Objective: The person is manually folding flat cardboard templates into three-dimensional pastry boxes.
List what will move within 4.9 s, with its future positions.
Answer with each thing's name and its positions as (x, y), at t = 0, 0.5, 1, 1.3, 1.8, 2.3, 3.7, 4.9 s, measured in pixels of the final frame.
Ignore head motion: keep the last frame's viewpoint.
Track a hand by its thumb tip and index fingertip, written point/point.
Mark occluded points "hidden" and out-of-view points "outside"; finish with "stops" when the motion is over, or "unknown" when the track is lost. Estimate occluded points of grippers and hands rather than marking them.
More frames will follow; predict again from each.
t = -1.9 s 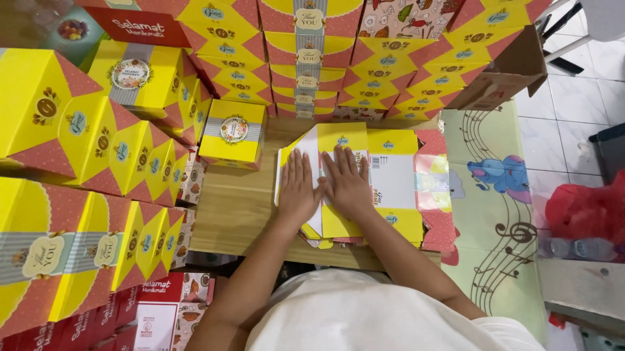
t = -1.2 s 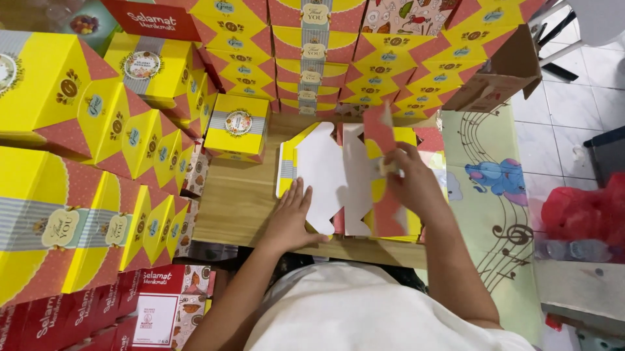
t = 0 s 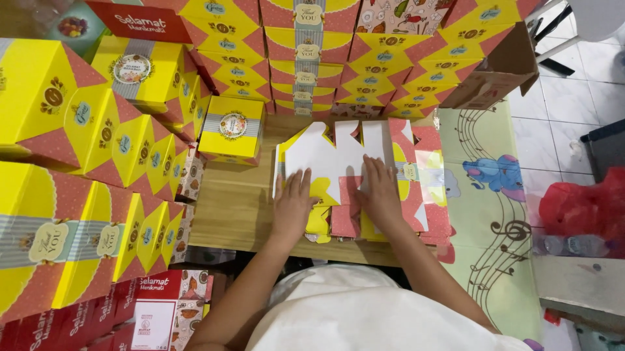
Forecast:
yellow and pink cardboard pastry box: (350, 174) (352, 171) (351, 173) (350, 174) (352, 175) (352, 174) (325, 171) (335, 160)
left hand: (316, 196)/(310, 173) (333, 163)/(320, 136) (331, 173)/(323, 159) (333, 176)/(324, 156) (333, 176)/(325, 155) (334, 177)/(324, 156) (331, 239)/(338, 202) (381, 203)/(381, 178)
right hand: (358, 186)/(362, 159) (334, 184)/(336, 162) (334, 184)/(335, 160) (336, 170)/(339, 147) (349, 159)/(355, 139) (337, 169)/(341, 155) (395, 220)/(367, 205) (384, 190)/(401, 163)

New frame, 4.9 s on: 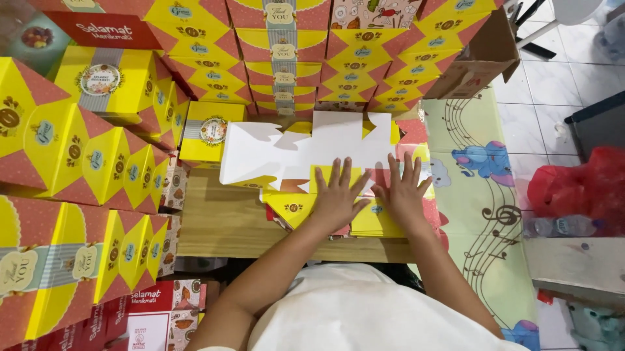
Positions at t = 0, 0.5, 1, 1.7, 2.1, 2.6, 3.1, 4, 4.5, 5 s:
left hand: (370, 198)/(369, 173) (378, 209)/(376, 182) (379, 209)/(375, 182) (380, 210)/(373, 187) (380, 212)/(373, 187) (381, 209)/(363, 164) (373, 210)/(359, 173) (320, 185)/(325, 171) (330, 185)/(331, 186) (326, 189)/(333, 186)
right hand: (373, 184)/(388, 157) (387, 136)/(395, 108) (378, 160)/(374, 150) (367, 137)/(371, 128) (353, 136)/(368, 106) (319, 165)/(327, 144) (310, 166)/(325, 142) (383, 204)/(380, 201) (360, 184)/(358, 181) (347, 192)/(344, 188)

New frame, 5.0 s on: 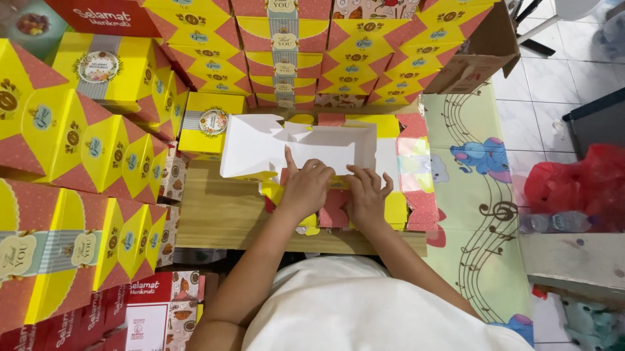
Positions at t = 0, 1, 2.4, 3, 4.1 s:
yellow and pink cardboard pastry box: (312, 151) (311, 146) (342, 153) (324, 150) (336, 144)
left hand: (325, 181)/(331, 178) (320, 179)/(324, 177) (308, 192)/(319, 190) (339, 223)/(326, 202) (312, 194)/(312, 194)
right hand: (345, 184)/(342, 180) (341, 179)/(343, 180) (404, 171)/(394, 166) (350, 174)/(340, 163) (336, 179)/(335, 178)

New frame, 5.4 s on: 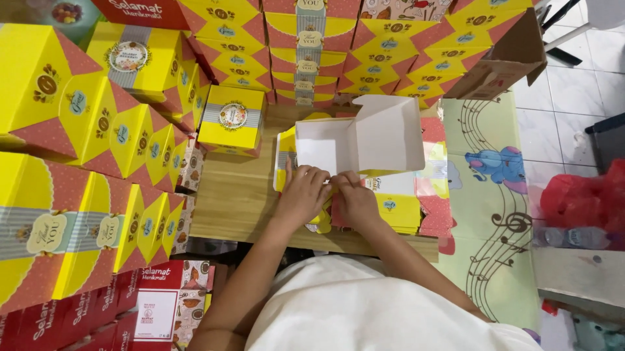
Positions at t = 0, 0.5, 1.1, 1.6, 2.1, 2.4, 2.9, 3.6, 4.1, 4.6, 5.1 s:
yellow and pink cardboard pastry box: (352, 146) (331, 159) (337, 155) (336, 165) (336, 165) (332, 164) (330, 161) (329, 154) stops
left hand: (329, 186)/(328, 179) (269, 150)/(262, 137) (294, 139)/(302, 119) (297, 174)/(300, 141) (299, 177)/(292, 139) (306, 186)/(299, 152) (305, 180)/(302, 143) (295, 181)/(305, 148) (302, 184)/(303, 173) (302, 184)/(305, 178) (301, 183)/(305, 179)
right hand: (341, 193)/(333, 184) (390, 172)/(388, 160) (390, 145)/(382, 121) (368, 177)/(365, 155) (367, 184)/(364, 158) (360, 194)/(359, 162) (356, 188)/(356, 151) (361, 173)/(357, 150) (365, 178)/(362, 168) (365, 177)/(363, 173) (364, 178)/(361, 174)

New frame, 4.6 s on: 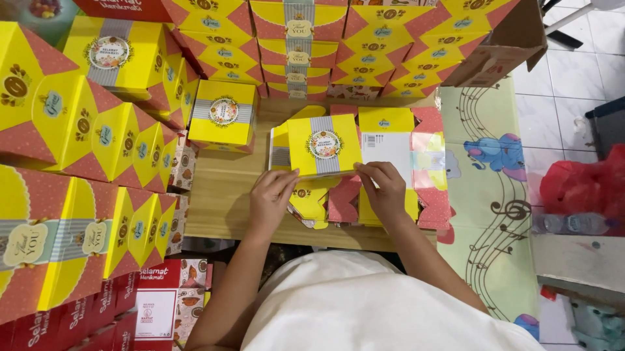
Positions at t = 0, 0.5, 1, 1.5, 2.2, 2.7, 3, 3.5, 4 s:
yellow and pink cardboard pastry box: (324, 148) (323, 148) (323, 148) (324, 149) (220, 118) (216, 104) (213, 99) stops
left hand: (296, 179)/(300, 174) (296, 179)/(299, 175) (297, 180)/(297, 175) (306, 186)/(298, 174) (258, 147)/(205, 138) (247, 131)/(188, 111) (247, 128)/(195, 116) (321, 172)/(301, 146) (318, 172)/(306, 152)
right hand: (361, 171)/(359, 167) (360, 171)/(357, 168) (360, 172)/(356, 170) (352, 171)/(354, 168) (351, 167)/(349, 160) (350, 168)/(345, 161) (350, 168)/(345, 160) (417, 168)/(440, 153) (418, 169)/(443, 155)

